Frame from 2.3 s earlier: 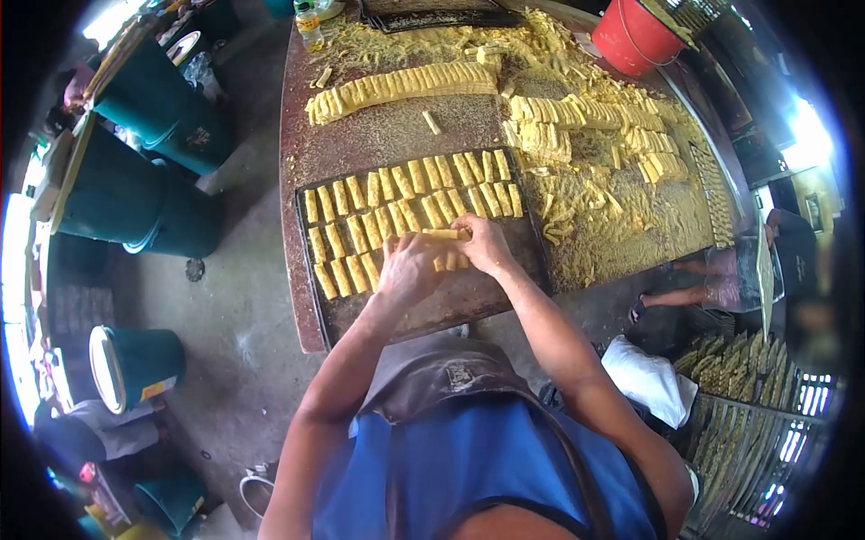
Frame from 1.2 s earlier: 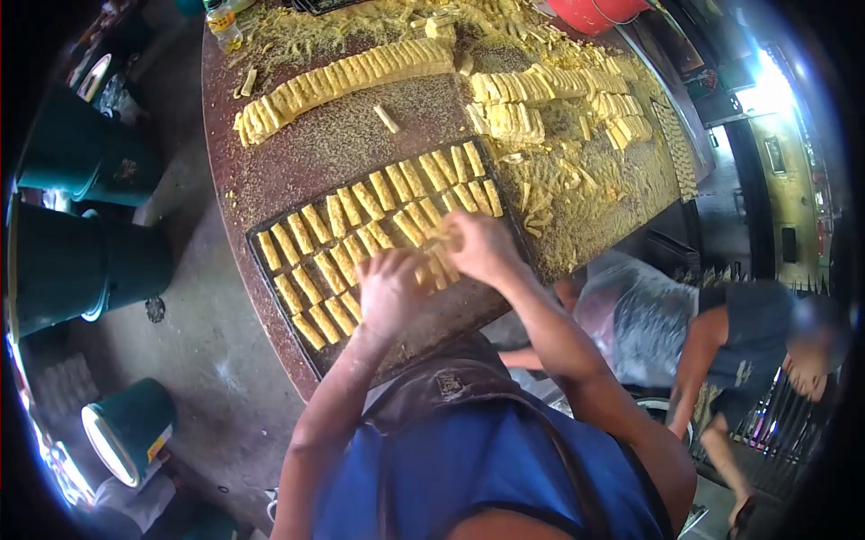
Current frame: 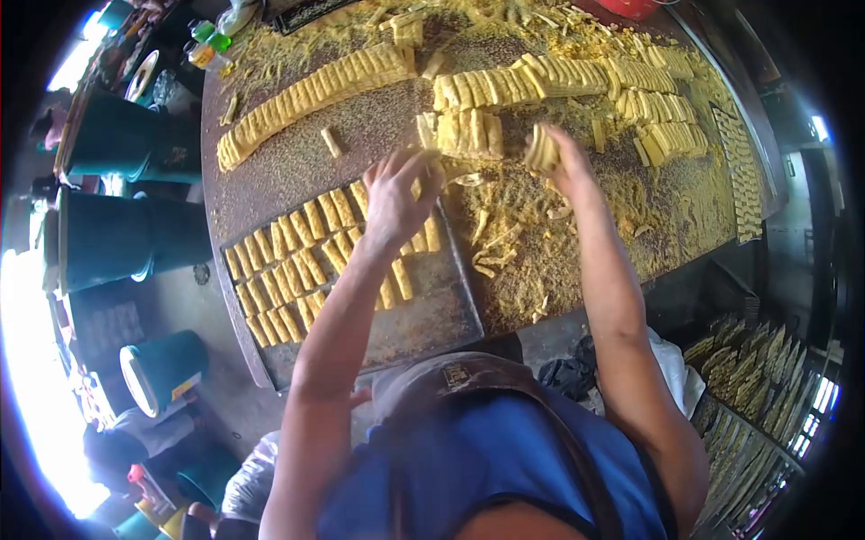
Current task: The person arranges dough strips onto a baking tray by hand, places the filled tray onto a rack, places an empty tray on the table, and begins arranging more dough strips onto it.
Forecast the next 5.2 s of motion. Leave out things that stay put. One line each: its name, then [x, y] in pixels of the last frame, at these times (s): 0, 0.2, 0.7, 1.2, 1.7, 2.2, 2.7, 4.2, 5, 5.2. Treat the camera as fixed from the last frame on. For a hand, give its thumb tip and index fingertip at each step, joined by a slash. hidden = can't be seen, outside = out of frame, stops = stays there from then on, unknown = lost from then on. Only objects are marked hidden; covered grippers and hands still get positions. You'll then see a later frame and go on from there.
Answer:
bunch of yellow dough strips: [542, 148] [461, 243] [435, 265] [461, 262] [265, 363] [269, 361] hidden hidden [277, 369] [277, 369]
bunch of yellow dough strips: [492, 135] [492, 135] [492, 135] [492, 135] [492, 135] [492, 135] [491, 138] [307, 352] [332, 346] [346, 352]
left hand: [441, 177]/[436, 153] [398, 284]/[392, 264] [418, 307]/[417, 286] [415, 310]/[407, 284] [251, 371]/[242, 360] [277, 389]/[268, 372] [424, 223]/[426, 185] [295, 393]/[287, 375] [334, 387]/[321, 369] [338, 387]/[327, 369]
right hand: [545, 124]/[537, 127] [449, 244]/[456, 221] [433, 265]/[441, 242] [450, 260]/[461, 243] [266, 364]/[267, 359] [280, 364]/[281, 358] [488, 124]/[494, 140] [301, 357]/[317, 337] [335, 354]/[345, 329] [344, 354]/[350, 329]

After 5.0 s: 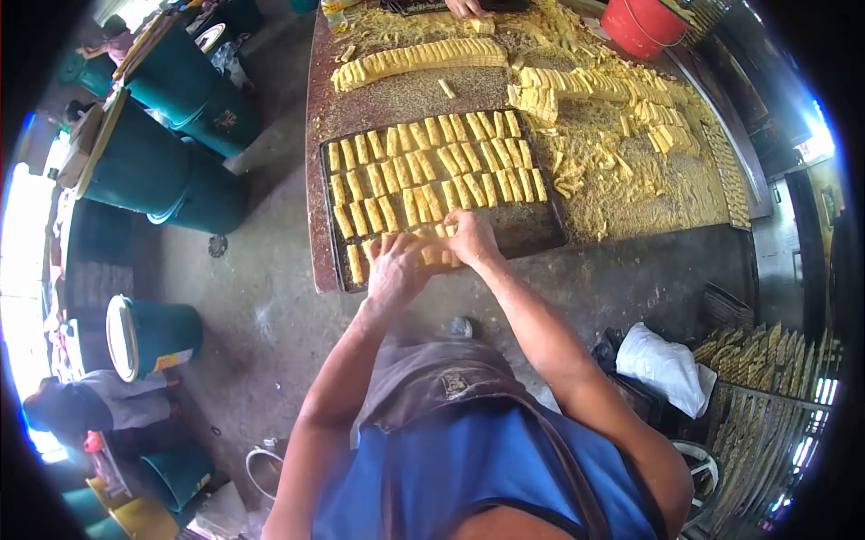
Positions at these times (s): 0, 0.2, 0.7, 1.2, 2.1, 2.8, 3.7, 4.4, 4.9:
bunch of yellow dough strips: [549, 105] [549, 105] [549, 105] [550, 107] [509, 193] [495, 218] [530, 220] [530, 212] hidden
bunch of yellow dough strips: hidden hidden hidden hidden [540, 102] [540, 102] [540, 102] [555, 102] [548, 214]
left hand: [435, 268]/[429, 242] [443, 265]/[440, 238] [441, 258]/[440, 229] [543, 126]/[536, 96] [441, 170]/[436, 156] [483, 246]/[473, 231] [500, 243]/[495, 217] [531, 107]/[531, 91] [533, 238]/[537, 222]
right hand: [435, 243]/[449, 221] [446, 242]/[456, 218] [452, 230]/[454, 224] [550, 91]/[553, 101] [498, 190]/[500, 185] [500, 220]/[507, 205] [534, 218]/[538, 217] [555, 100]/[553, 104] [549, 210]/[554, 205]

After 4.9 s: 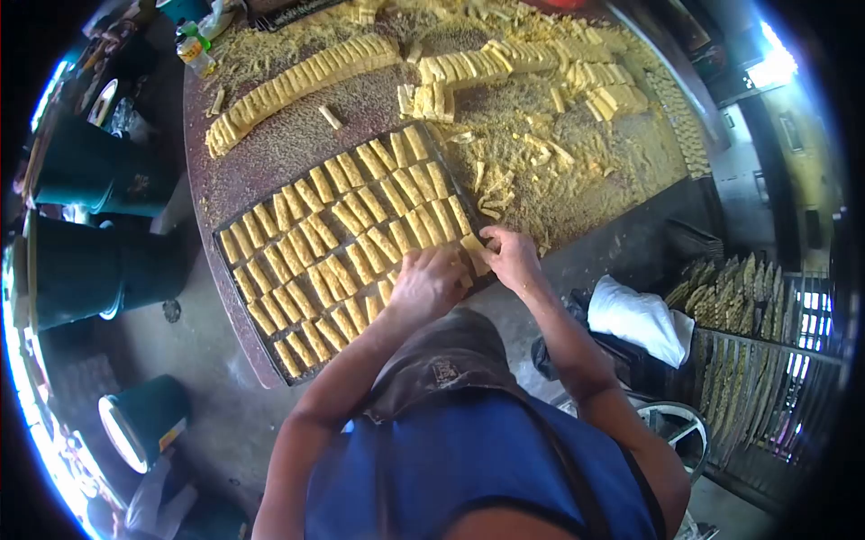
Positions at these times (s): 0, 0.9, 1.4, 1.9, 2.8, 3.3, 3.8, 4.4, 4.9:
dark baking tray with rows of dough strips: [351, 250] [360, 248] [400, 234] [601, 188] [609, 171] stops
bunch of yellow dough strips: [435, 101] [435, 101] [435, 101] [435, 101] [433, 101] [446, 106] [354, 163] [226, 240] [235, 231]
left hand: [461, 292]/[462, 273] [256, 323]/[254, 323] [262, 283]/[272, 277] [553, 214]/[538, 205] [432, 99]/[422, 83] [430, 100]/[423, 86] [270, 230]/[263, 217] [220, 272]/[209, 253] [231, 266]/[221, 241]
right hand: [475, 250]/[481, 239] [490, 233]/[492, 237] [549, 246]/[534, 265] [680, 208]/[673, 223] [441, 87]/[444, 98] [457, 87]/[451, 89] [340, 173]/[339, 162] [222, 234]/[229, 216] [241, 226]/[253, 206]

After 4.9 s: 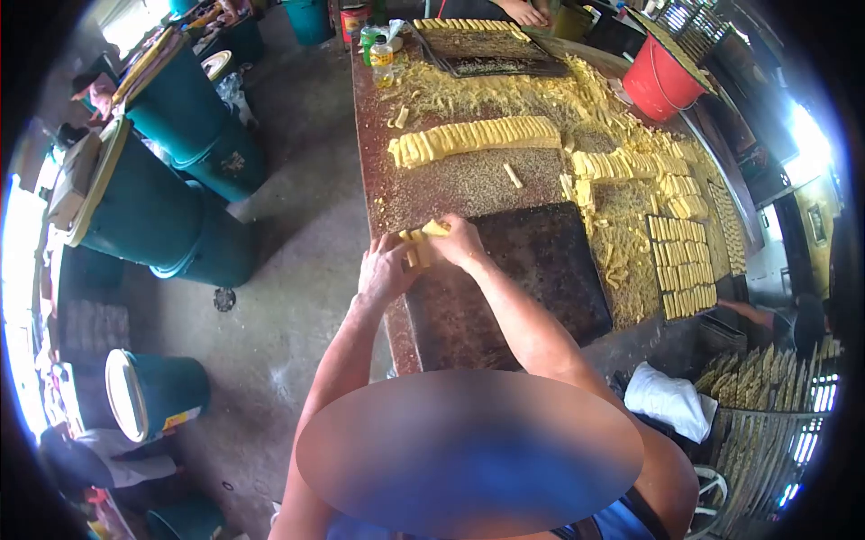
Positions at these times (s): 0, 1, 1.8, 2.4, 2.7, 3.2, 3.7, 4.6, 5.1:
bunch of yellow dough strips: [424, 240] [468, 237] [442, 242] stops
bunch of yellow dough strips: hidden [585, 192] [585, 192] [583, 183] [581, 189] [584, 191] [521, 217] [530, 223] [535, 215]
left hand: [417, 270]/[412, 243] [451, 234]/[448, 231] [463, 254]/[456, 224] [577, 201]/[573, 185] [580, 191]/[569, 185] [573, 193]/[578, 184] [483, 199]/[480, 186] [541, 241]/[538, 215] [542, 241]/[540, 217]
right hand: [431, 238]/[442, 225] [476, 230]/[484, 214] [527, 210]/[530, 204] [578, 189]/[582, 190] [580, 193]/[583, 181] [590, 186]/[588, 187] [515, 220]/[513, 196] [531, 218]/[538, 204] [543, 217]/[543, 206]

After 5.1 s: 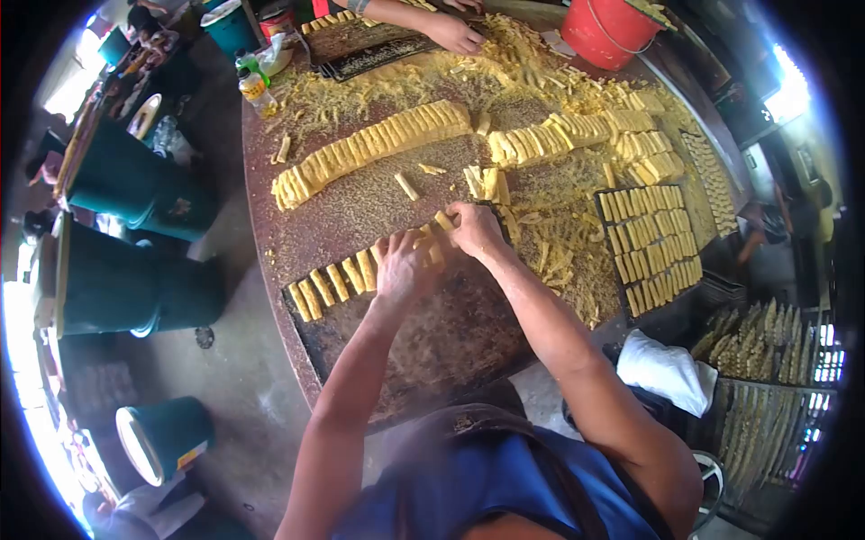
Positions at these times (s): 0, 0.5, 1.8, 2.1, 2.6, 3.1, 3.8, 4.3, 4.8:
bunch of yellow dough strips: [495, 185] [489, 182] [473, 227] [464, 232] [464, 232] [464, 232] [464, 232] [464, 232] hidden
bunch of yellow dough strips: hidden hidden [491, 178] [488, 178] [480, 195] [323, 331] [315, 350] stops
single yellow dough strip: [407, 186] [407, 186] [407, 186] [407, 186] [407, 186] [407, 186] [407, 186] [407, 186] [386, 185]
left hand: [441, 266]/[433, 237] [467, 199]/[469, 183] [480, 245]/[469, 212] [484, 190]/[480, 176] [471, 190]/[471, 192] [284, 332]/[292, 336] [269, 353]/[271, 349] [279, 312]/[288, 325] [404, 199]/[417, 188]
right hand: [446, 231]/[447, 216] [483, 178]/[500, 189] [481, 210]/[489, 204] [483, 183]/[496, 179] [482, 197]/[481, 192] [314, 329]/[321, 318] [309, 345]/[314, 335] [423, 266]/[425, 262] [465, 184]/[475, 171]

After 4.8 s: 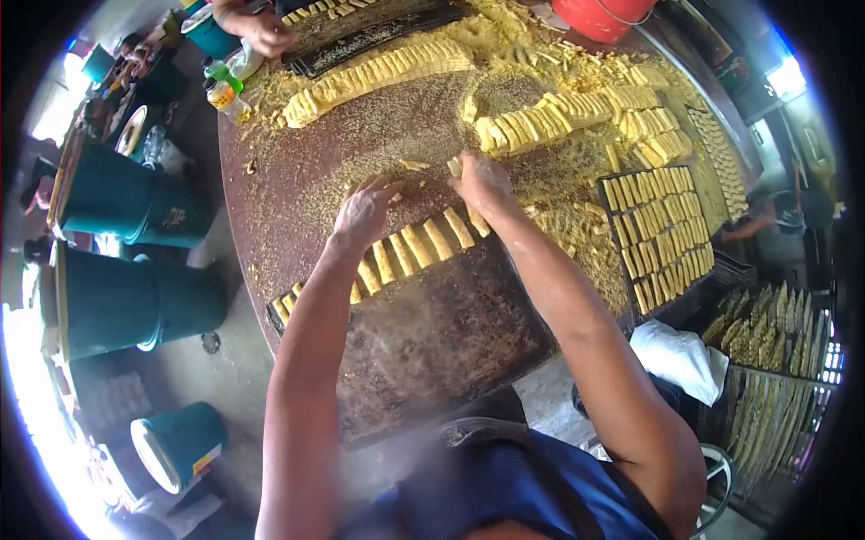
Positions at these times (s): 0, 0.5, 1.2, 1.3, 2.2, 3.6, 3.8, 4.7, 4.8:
small bunch of dough pieces: [457, 167] [429, 203] [346, 285] [349, 298] [341, 338] [334, 344] [334, 344] [334, 344] hidden
single yellow dough strip: [365, 186] [350, 202] stops
small dough scrap: hidden hidden hidden hidden hidden hidden hidden [570, 213] [601, 190]
left hand: [384, 201]/[398, 188] [415, 186]/[427, 188] [283, 263]/[284, 258] [291, 253]/[293, 255] [280, 340]/[278, 329] [284, 373]/[276, 356] [292, 373]/[289, 357] [451, 265]/[454, 252] [522, 218]/[531, 212]
right hand: [451, 179]/[462, 163] [433, 201]/[428, 190] [337, 288]/[341, 274] [339, 299]/[345, 288] [330, 343]/[334, 326] [327, 302]/[334, 281] [502, 278]/[512, 271] [572, 215]/[574, 208] [601, 187]/[595, 178]

